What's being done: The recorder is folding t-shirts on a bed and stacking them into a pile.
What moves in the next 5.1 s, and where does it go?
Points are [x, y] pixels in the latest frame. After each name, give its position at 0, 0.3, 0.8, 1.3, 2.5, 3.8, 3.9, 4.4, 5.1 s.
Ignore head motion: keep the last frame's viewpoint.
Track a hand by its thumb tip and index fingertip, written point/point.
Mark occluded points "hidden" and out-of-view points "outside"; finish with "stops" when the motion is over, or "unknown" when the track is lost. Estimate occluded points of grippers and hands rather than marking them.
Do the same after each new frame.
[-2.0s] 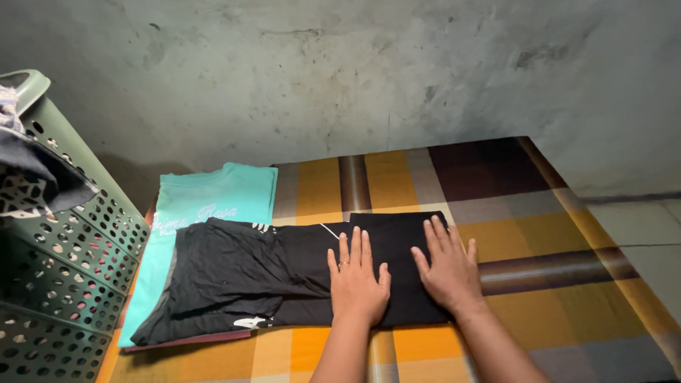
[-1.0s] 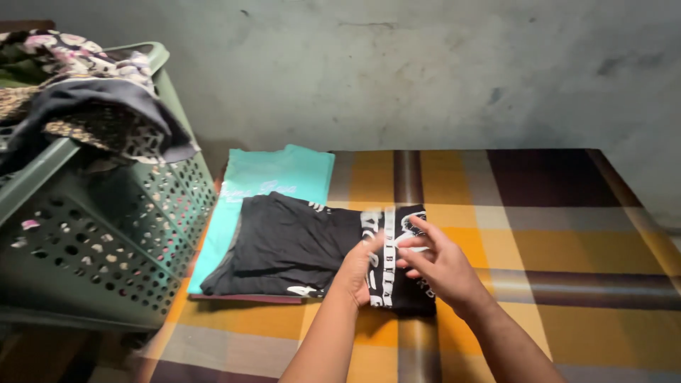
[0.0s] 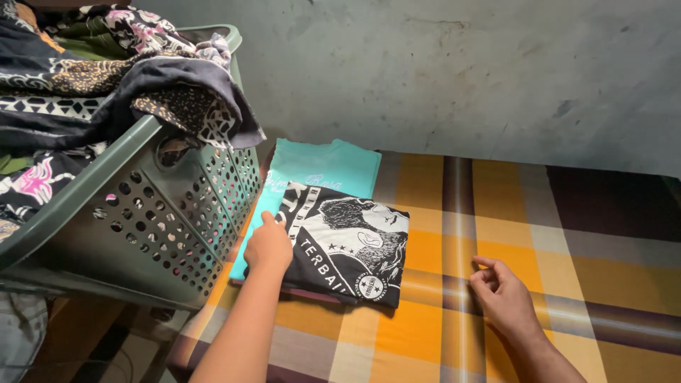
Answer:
black t-shirt with white print: [336, 245] [338, 246] [331, 247] [331, 247] [439, 288] [446, 288] [445, 287] [438, 297] [439, 294]
left hand: [284, 217]/[271, 221] [279, 227]/[257, 232] [338, 227]/[323, 195] [319, 211]/[286, 191] [376, 219]/[387, 220] [415, 295]/[387, 275] [413, 297]/[387, 276] [396, 296]/[378, 294] [383, 261]/[371, 267]
right hand: [474, 278]/[477, 261] [459, 273]/[469, 254] [351, 244]/[371, 218] [371, 241]/[397, 227] [432, 331]/[426, 326] [486, 309]/[502, 316] [483, 320]/[488, 313] [489, 305]/[497, 317] [503, 291]/[510, 296]

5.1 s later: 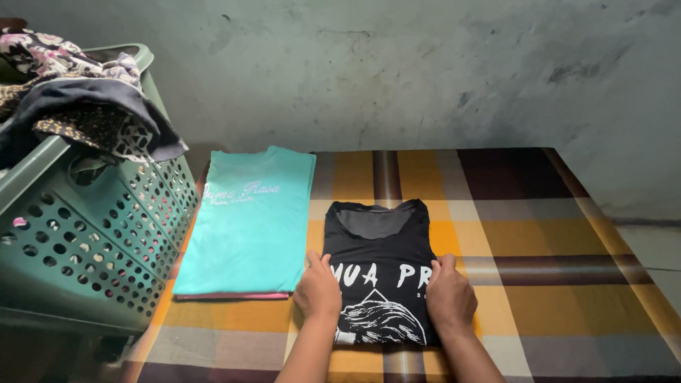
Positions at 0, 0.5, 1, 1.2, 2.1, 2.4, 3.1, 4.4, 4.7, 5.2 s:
left hand: [326, 254]/[316, 262] [391, 272]/[366, 235] [406, 298]/[367, 235] [406, 298]/[383, 239] [407, 298]/[381, 240] [407, 298]/[380, 240] [407, 296]/[380, 239] [406, 296]/[380, 239] [406, 297]/[380, 240] [406, 298]/[373, 239]
right hand: [433, 261]/[441, 265] [389, 275]/[387, 243] [439, 248]/[444, 227] [419, 252]/[421, 244] [432, 240]/[434, 242] [416, 251]/[419, 248] [425, 254]/[425, 230] [421, 263]/[417, 250] [429, 254]/[428, 249] [415, 257]/[421, 227]

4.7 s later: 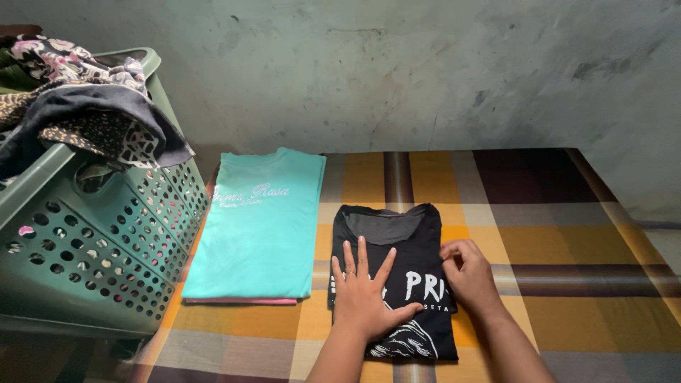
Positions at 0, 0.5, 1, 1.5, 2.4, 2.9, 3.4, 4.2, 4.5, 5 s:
black t-shirt with white print: [392, 281] [392, 281] [392, 281] [391, 283] [392, 279] [305, 200] [267, 226] [278, 243] stops
left hand: [420, 308]/[392, 247] [419, 310]/[385, 247] [412, 311]/[370, 247] [358, 263]/[330, 244] [362, 258]/[343, 263] [261, 176]/[256, 180] [227, 237]/[214, 238] [257, 233]/[245, 209] [266, 233]/[255, 205] [267, 220]/[248, 195]
right hand: [444, 263]/[443, 257] [429, 265]/[435, 233] [398, 272]/[393, 242] [434, 266]/[458, 256] [418, 285]/[411, 277] [325, 201]/[323, 191] [287, 258]/[303, 228] [266, 250]/[269, 221] stops

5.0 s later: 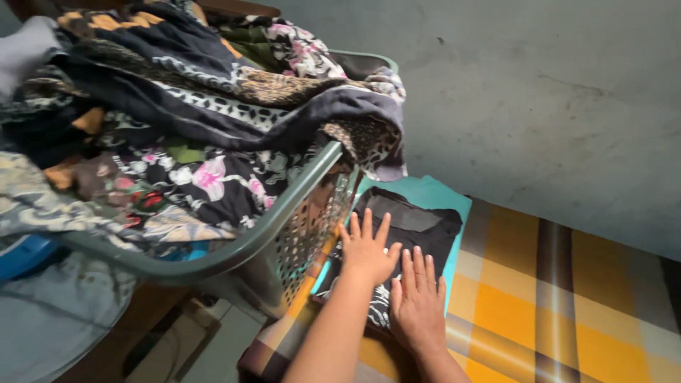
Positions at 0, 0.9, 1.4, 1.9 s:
left hand: [400, 245]/[387, 213] [260, 251]/[340, 204] [169, 178]/[169, 139] [125, 173]/[116, 169]
right hand: [395, 282]/[407, 252] [470, 204]/[442, 184] [300, 132]/[271, 111] [264, 146]/[243, 151]

